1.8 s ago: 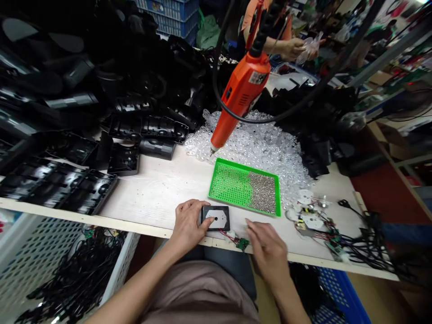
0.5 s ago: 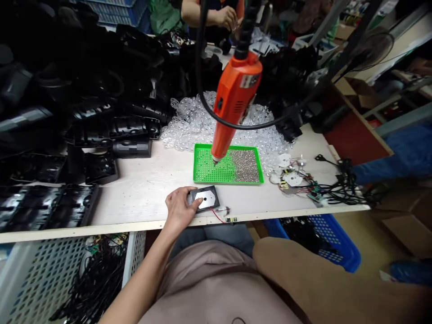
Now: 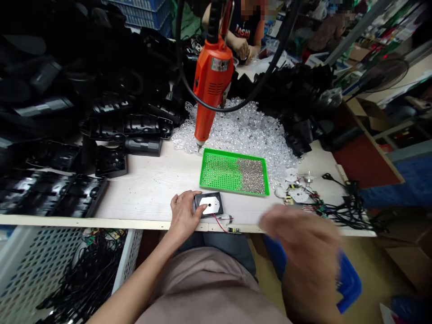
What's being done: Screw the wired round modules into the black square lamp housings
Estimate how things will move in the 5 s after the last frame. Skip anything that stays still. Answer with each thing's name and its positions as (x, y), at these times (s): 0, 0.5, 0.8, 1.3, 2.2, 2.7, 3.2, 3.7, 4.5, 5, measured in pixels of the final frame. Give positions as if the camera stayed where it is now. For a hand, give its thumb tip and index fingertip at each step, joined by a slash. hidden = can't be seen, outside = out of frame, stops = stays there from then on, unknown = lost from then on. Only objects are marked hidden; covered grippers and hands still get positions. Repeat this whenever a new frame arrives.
orange electric screwdriver: (211, 88) (211, 88) (211, 88) (211, 88) (211, 88) (211, 88) (258, 106) (229, 139) (226, 139) (225, 160)
wired round module with circuit board: (226, 220) (224, 220) (230, 203) (209, 204) (203, 205) (209, 204) stops
left hand: (202, 204)/(200, 194) (201, 205)/(200, 194) (202, 206)/(200, 193) (200, 207)/(197, 188) (196, 206)/(195, 187) (210, 210)/(208, 190) (209, 206)/(210, 197) stops
right hand: (246, 214)/(244, 204) (226, 224)/(224, 217) (226, 207)/(228, 197) (213, 210)/(206, 203) (208, 207)/(201, 202) (242, 168)/(254, 144) (233, 136)/(239, 116) (231, 161)/(219, 167) (249, 172)/(229, 148) (230, 189)/(220, 173)

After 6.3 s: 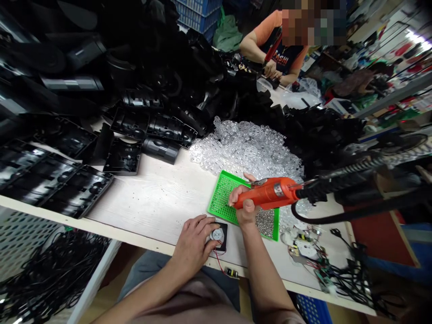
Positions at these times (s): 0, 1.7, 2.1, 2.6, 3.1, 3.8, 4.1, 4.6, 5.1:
orange electric screwdriver: (268, 194) (306, 264) (272, 195) (265, 196) (292, 219) (298, 233) (303, 238) (305, 241) (308, 262)
left hand: (216, 237)/(220, 228) (215, 239)/(220, 229) (215, 237)/(210, 219) (215, 238)/(210, 220) (211, 239)/(212, 226) (209, 239)/(211, 238) (209, 241)/(208, 241) (209, 243)/(212, 241) (210, 244)/(208, 233)
right hand: (251, 200)/(248, 179) (273, 265)/(247, 221) (251, 203)/(235, 198) (244, 202)/(234, 185) (277, 242)/(241, 203) (280, 261)/(244, 213) (290, 266)/(248, 212) (285, 273)/(247, 212) (281, 289)/(245, 223)

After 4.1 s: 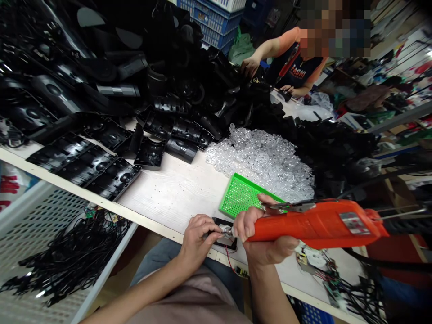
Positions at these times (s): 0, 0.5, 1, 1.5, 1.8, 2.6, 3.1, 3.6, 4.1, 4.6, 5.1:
orange electric screwdriver: (314, 225) (316, 227) (318, 244) (284, 224) (285, 229) (301, 233) (273, 241) (276, 216) (277, 199) (330, 216) (286, 238)
left hand: (223, 233)/(221, 234) (222, 235)/(224, 234) (223, 237)/(222, 227) (223, 243)/(223, 219) stops
right hand: (302, 242)/(266, 201) (298, 247)/(265, 201) (294, 259)/(262, 210) (260, 236)/(245, 203) (260, 239)/(245, 206) (275, 245)/(252, 205) (243, 243)/(232, 225) unknown

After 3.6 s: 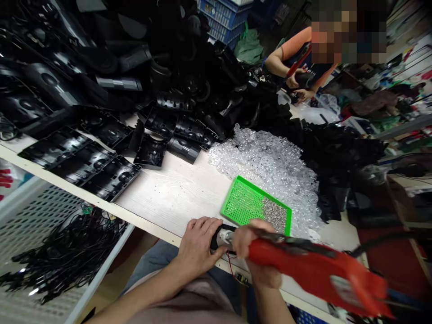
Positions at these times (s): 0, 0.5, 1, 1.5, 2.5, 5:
orange electric screwdriver: (284, 226) (284, 206) (345, 230) (296, 251) (286, 261) outside
left hand: (223, 244)/(223, 223) (224, 244)/(222, 222) (225, 245)/(223, 222) (225, 246)/(224, 223) (230, 252)/(224, 225) unknown

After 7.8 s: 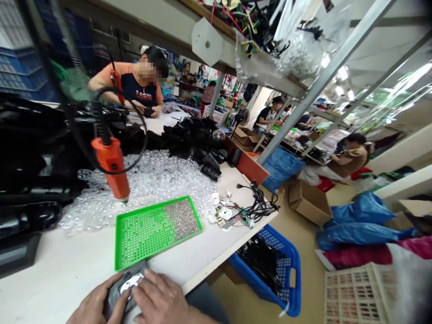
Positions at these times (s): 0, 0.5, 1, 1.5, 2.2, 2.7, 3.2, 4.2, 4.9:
black square lamp housing: (128, 288) (129, 289) (130, 289) (130, 289) (130, 289) (130, 289) (130, 289) (134, 297) (133, 297)
wired round module with black power cord: (224, 214) (226, 214) (226, 212) (229, 206) (236, 202) (231, 231) (178, 275) (123, 305) (127, 302)
right hand: outside/(132, 292) (250, 199)/(251, 199) (251, 200)/(248, 200) (252, 173)/(248, 173) (314, 112)/(304, 120) (285, 163)/(278, 166) (193, 273)/(184, 231) (143, 301)/(127, 299) (140, 306)/(132, 300)

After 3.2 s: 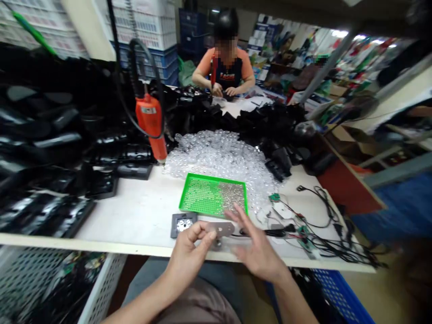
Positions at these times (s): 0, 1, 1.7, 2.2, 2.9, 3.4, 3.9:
wired round module with black power cord: (220, 234) (180, 227) (182, 227) (202, 231) (190, 233) (187, 222) (175, 222)
left hand: (216, 232)/(218, 235) (182, 240)/(178, 214) (176, 237)/(177, 214) (180, 226)/(180, 215) (181, 226)/(180, 215) (179, 228)/(179, 216) (176, 232)/(179, 213)
right hand: (231, 243)/(234, 205) (190, 234)/(182, 225) (188, 236)/(184, 229) (219, 236)/(215, 231) (197, 238)/(194, 227) (192, 223)/(191, 217) (178, 227)/(182, 222)

